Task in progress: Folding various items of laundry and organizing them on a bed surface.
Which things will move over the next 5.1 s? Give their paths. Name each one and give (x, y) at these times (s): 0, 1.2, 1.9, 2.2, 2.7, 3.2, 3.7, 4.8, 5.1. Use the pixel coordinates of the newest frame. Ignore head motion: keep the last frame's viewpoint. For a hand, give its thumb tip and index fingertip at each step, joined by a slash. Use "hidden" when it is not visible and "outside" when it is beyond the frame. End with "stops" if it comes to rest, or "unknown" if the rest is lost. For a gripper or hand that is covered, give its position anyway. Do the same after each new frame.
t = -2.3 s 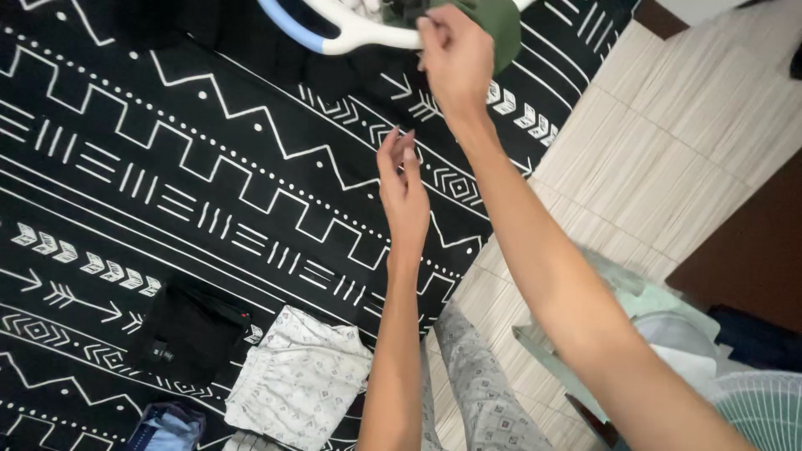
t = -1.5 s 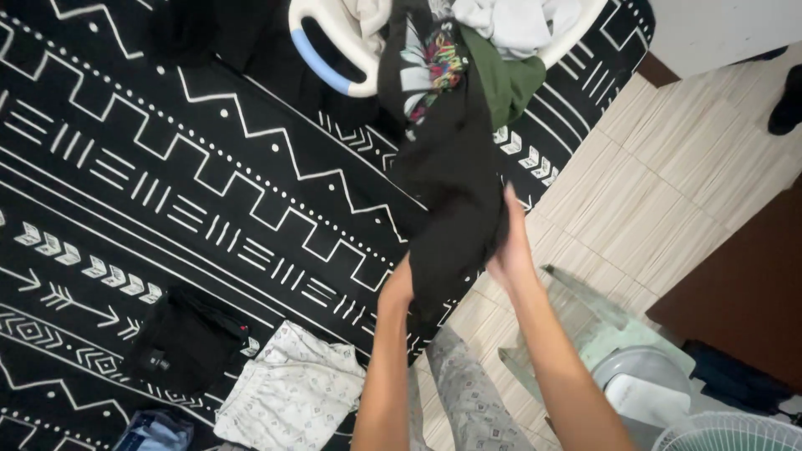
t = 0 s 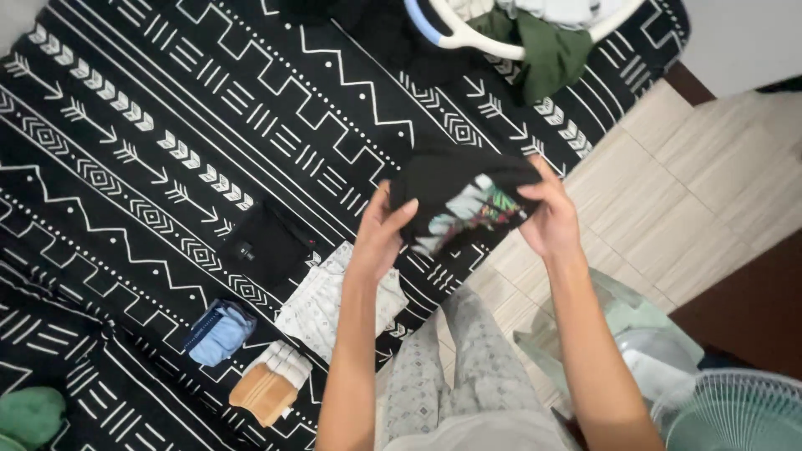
black Boracay print T-shirt: (461, 198) (739, 334) outside outside (585, 350) (617, 410) (524, 300) (453, 221) (454, 222)
left hand: (414, 205)/(410, 185) outside outside outside outside outside (374, 359)/(372, 355) (402, 204)/(378, 195) (387, 290)/(375, 274)
right hand: (529, 190)/(519, 175) outside outside outside outside outside (660, 375)/(652, 360) (534, 203)/(555, 194) (513, 277)/(504, 277)

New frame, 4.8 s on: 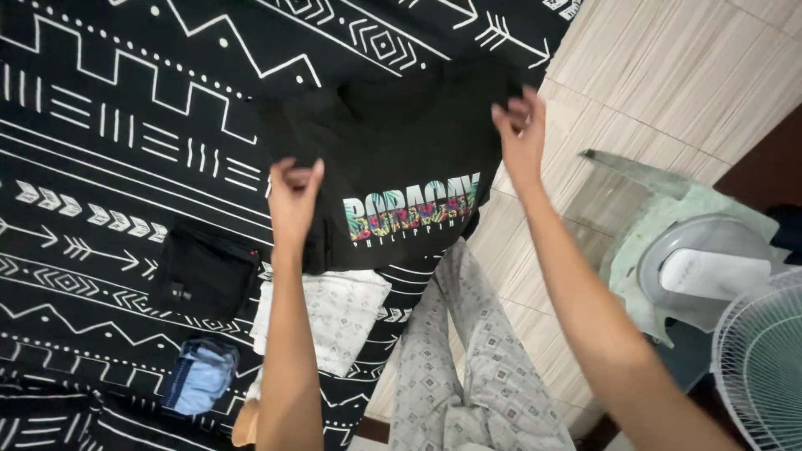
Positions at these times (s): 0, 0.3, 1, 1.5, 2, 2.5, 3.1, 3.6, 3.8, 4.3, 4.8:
black Boracay print T-shirt: (388, 169) (397, 166) (394, 168) (417, 173) (445, 138) (395, 113) (396, 143) (374, 162) (389, 160) (387, 154) (392, 152)
left hand: (320, 167)/(295, 161) (340, 266)/(319, 253) (319, 238)/(285, 222) (449, 98)/(433, 79) outside/(324, 7) (271, 119)/(276, 118) (280, 189)/(287, 164) (284, 145)/(273, 129) (326, 87)/(304, 75) (323, 80)/(309, 76) (328, 74)/(312, 58)
right hand: (496, 111)/(523, 89) (501, 204)/(494, 204) (487, 227)/(478, 237) (465, 255)/(462, 263) (615, 211)/(640, 203) (462, 256)/(472, 235) (436, 263)/(442, 257) (472, 230)/(476, 222) (494, 187)/(495, 185) (492, 177)/(493, 176) (495, 173)/(495, 171)

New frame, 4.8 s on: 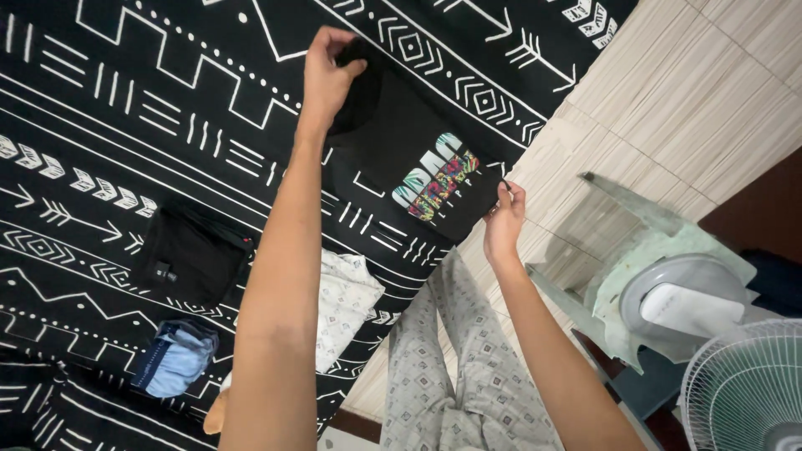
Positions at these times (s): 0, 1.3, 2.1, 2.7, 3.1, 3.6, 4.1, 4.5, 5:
black Boracay print T-shirt: (411, 150) (411, 167) (405, 158) (397, 132) (421, 87) (451, 155) (443, 127) (443, 118) (399, 179)
left hand: (366, 63)/(353, 43) (344, 126)/(324, 134) (357, 73)/(339, 74) (350, 100)/(354, 85) (405, 116)/(401, 98) (406, 240)/(408, 200) (421, 115)/(402, 110) (407, 91)/(375, 86) (321, 172)/(340, 172)
right hand: (504, 187)/(504, 185) (507, 185)/(497, 185) (480, 213)/(481, 206) (389, 90)/(394, 90) (457, 104)/(469, 49) (480, 208)/(472, 200) (473, 118)/(470, 101) (486, 97)/(492, 103) (416, 170)/(416, 153)

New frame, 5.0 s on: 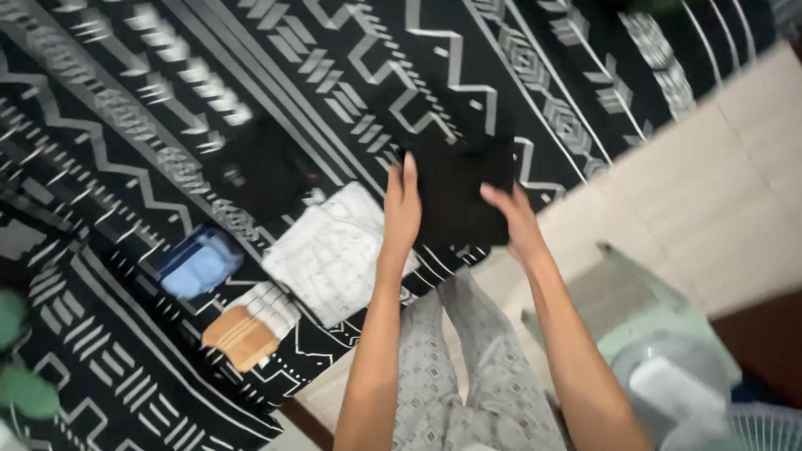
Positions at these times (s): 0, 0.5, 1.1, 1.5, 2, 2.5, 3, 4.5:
black Boracay print T-shirt: (461, 190) (153, 250) (18, 228) (40, 212) (71, 194) (201, 417) stops
left hand: (408, 162)/(413, 168) (198, 244)/(194, 232) (131, 200)/(136, 195) (137, 185)/(133, 192) (132, 176)/(127, 188) (264, 206)/(201, 188) (551, 202)/(516, 152) (589, 114)/(582, 83)
right hand: (491, 185)/(486, 172) (257, 202)/(262, 183) (148, 165)/(150, 155) (163, 154)/(178, 127) (183, 146)/(216, 128) (360, 156)/(375, 123) (754, 83)/(767, 60) (762, 119)/(755, 66)

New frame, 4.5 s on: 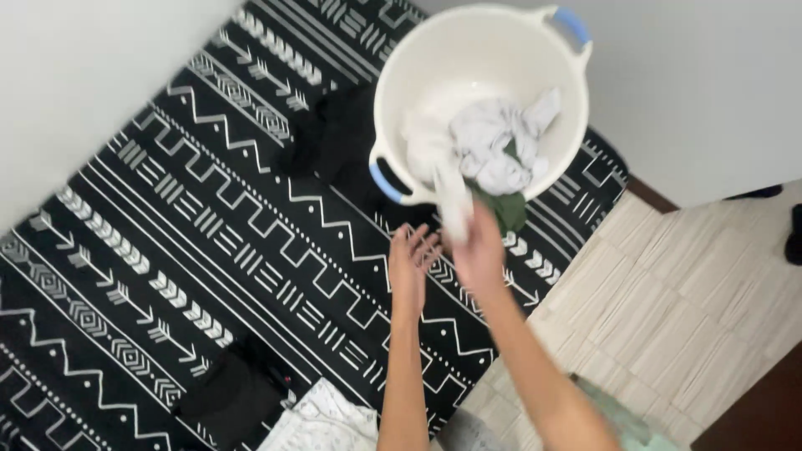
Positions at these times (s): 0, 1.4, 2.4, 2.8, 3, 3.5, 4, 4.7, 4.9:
off-white T-shirt: (439, 169) outside outside outside outside (465, 326) (479, 383) (462, 314) (450, 303)
left hand: (399, 233)/(406, 223) outside outside/(565, 394) (503, 388)/(526, 331) outside (292, 327)/(296, 295) outside (428, 362)/(418, 375) (372, 336)/(353, 327)
right hand: (476, 214)/(462, 197) outside outside outside (669, 408)/(594, 327) (658, 246)/(681, 239) outside (525, 367)/(519, 361) (517, 363)/(518, 371)

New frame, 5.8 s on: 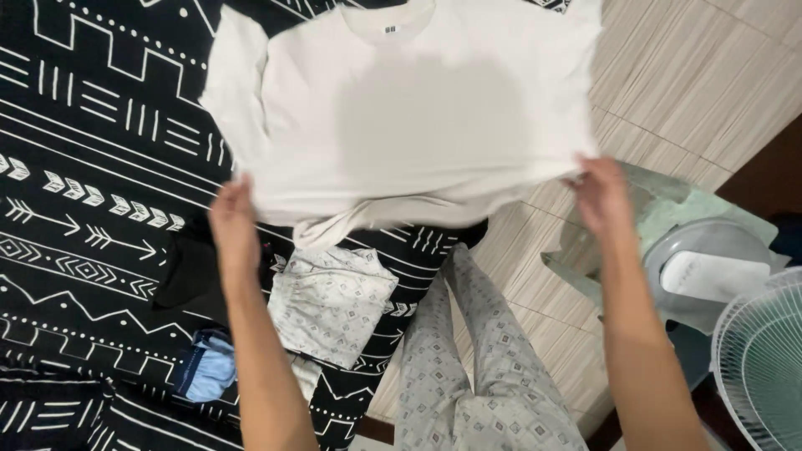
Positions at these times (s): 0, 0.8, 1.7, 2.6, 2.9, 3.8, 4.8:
off-white T-shirt: (414, 119) (375, 64) (386, 149) (388, 136) (394, 126) (406, 142) (462, 147)
left hand: (245, 182)/(252, 189) outside/(43, 97) (268, 220)/(249, 214) (330, 89)/(313, 81) (328, 55)/(323, 55) (458, 71)/(448, 44) (355, 56)/(350, 38)
right hand: (586, 160)/(589, 165) outside (521, 181)/(543, 174) (494, 66)/(503, 47) (502, 52)/(509, 50) (455, 224)/(443, 228) (631, 217)/(651, 200)

